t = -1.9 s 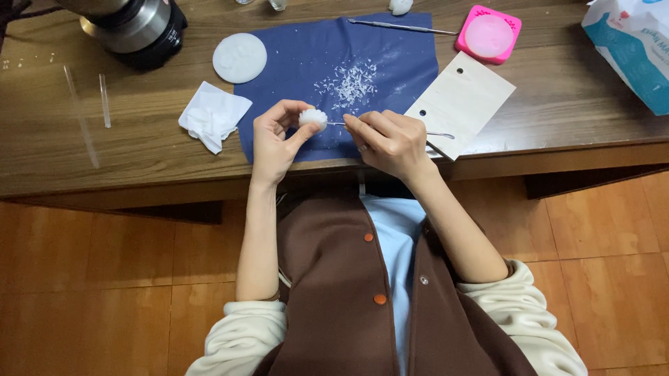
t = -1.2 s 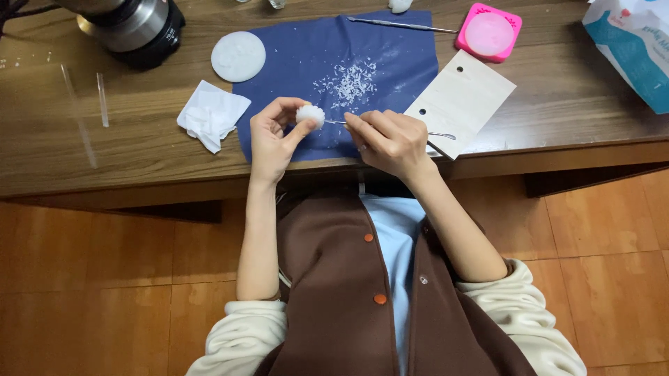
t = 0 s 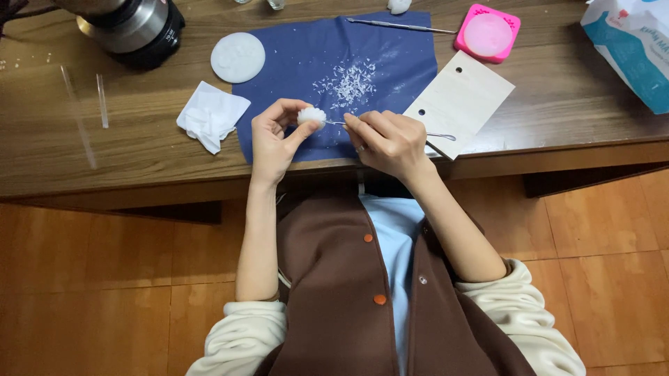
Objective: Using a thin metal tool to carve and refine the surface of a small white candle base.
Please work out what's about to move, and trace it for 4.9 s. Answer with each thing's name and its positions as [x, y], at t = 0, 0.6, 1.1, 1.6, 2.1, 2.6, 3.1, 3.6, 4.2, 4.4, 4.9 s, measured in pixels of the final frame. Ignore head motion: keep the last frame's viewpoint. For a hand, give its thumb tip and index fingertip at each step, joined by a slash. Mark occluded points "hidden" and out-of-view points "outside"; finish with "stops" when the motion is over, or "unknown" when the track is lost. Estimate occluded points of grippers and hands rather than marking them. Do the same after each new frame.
left hand: [322, 121]/[313, 108] [316, 120]/[306, 106] [323, 120]/[310, 106] [320, 123]/[310, 110] [320, 122]/[310, 111] [321, 123]/[309, 109] [321, 122]/[310, 109] [312, 117]/[303, 105] [307, 110]/[305, 95] [311, 113]/[309, 100] [320, 118]/[314, 105]
right hand: [355, 121]/[348, 120] [358, 113]/[353, 117] [355, 123]/[343, 118] [353, 125]/[347, 124] [353, 125]/[347, 123] [355, 125]/[345, 123] [352, 122]/[346, 122] [358, 117]/[361, 127] [355, 116]/[353, 117] [352, 118]/[351, 119] [351, 121]/[347, 121]

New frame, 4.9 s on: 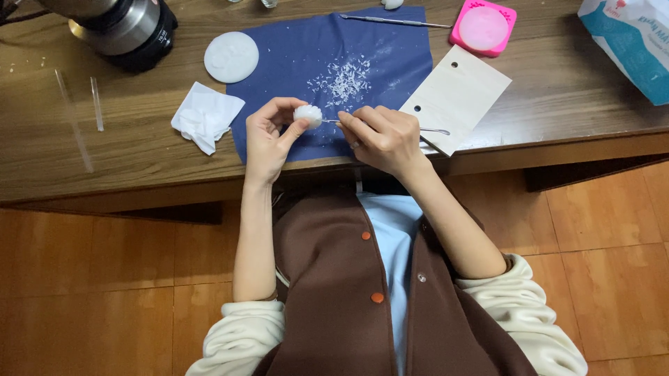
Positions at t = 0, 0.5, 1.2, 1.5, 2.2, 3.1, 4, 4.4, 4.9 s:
left hand: [315, 116]/[308, 104] [313, 118]/[306, 106] [300, 110]/[296, 98] [307, 114]/[301, 101] [314, 118]/[306, 104] [316, 120]/[307, 105] [298, 110]/[291, 97] [308, 115]/[302, 97] [315, 120]/[312, 107]

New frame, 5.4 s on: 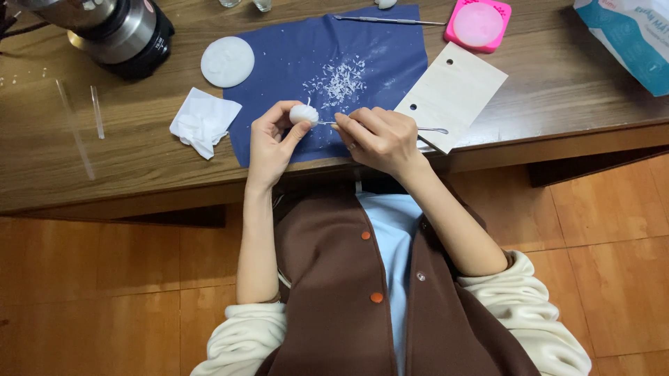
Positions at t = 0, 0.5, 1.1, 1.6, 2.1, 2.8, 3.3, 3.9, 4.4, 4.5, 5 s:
thin metal carving tool: [382, 126] [382, 126] [380, 125] [381, 127] [382, 127] [385, 120] [383, 119] [384, 122] [380, 124] [378, 121] [383, 103]
left hand: [312, 119]/[310, 110] [310, 119]/[311, 112] [310, 122]/[308, 113] [311, 119]/[307, 111] [314, 122]/[310, 115] [302, 113]/[300, 105] [298, 114]/[296, 102] [310, 123]/[304, 110] [302, 117]/[302, 104] [301, 118]/[301, 102] [309, 118]/[310, 107]
right hand: [345, 122]/[339, 121] [344, 120]/[339, 121] [344, 117]/[339, 121] [348, 119]/[340, 119] [346, 119]/[338, 120] [352, 109]/[344, 110] [352, 106]/[337, 106] [343, 114]/[341, 114] [342, 114]/[339, 115] [347, 110]/[340, 110] [350, 97]/[339, 104]

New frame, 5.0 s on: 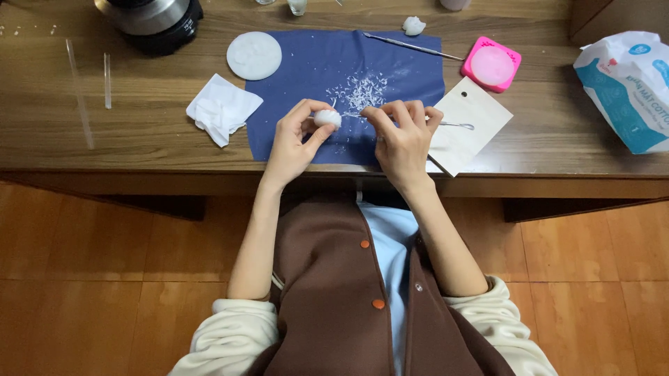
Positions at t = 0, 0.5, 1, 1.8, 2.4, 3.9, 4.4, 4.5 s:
right hand: [376, 110]/[365, 114] [362, 119]/[362, 125] [361, 119]/[362, 126] [370, 113]/[369, 118] [363, 118]/[364, 123] [370, 116]/[369, 121] [362, 120]/[362, 127] [363, 120]/[362, 126]

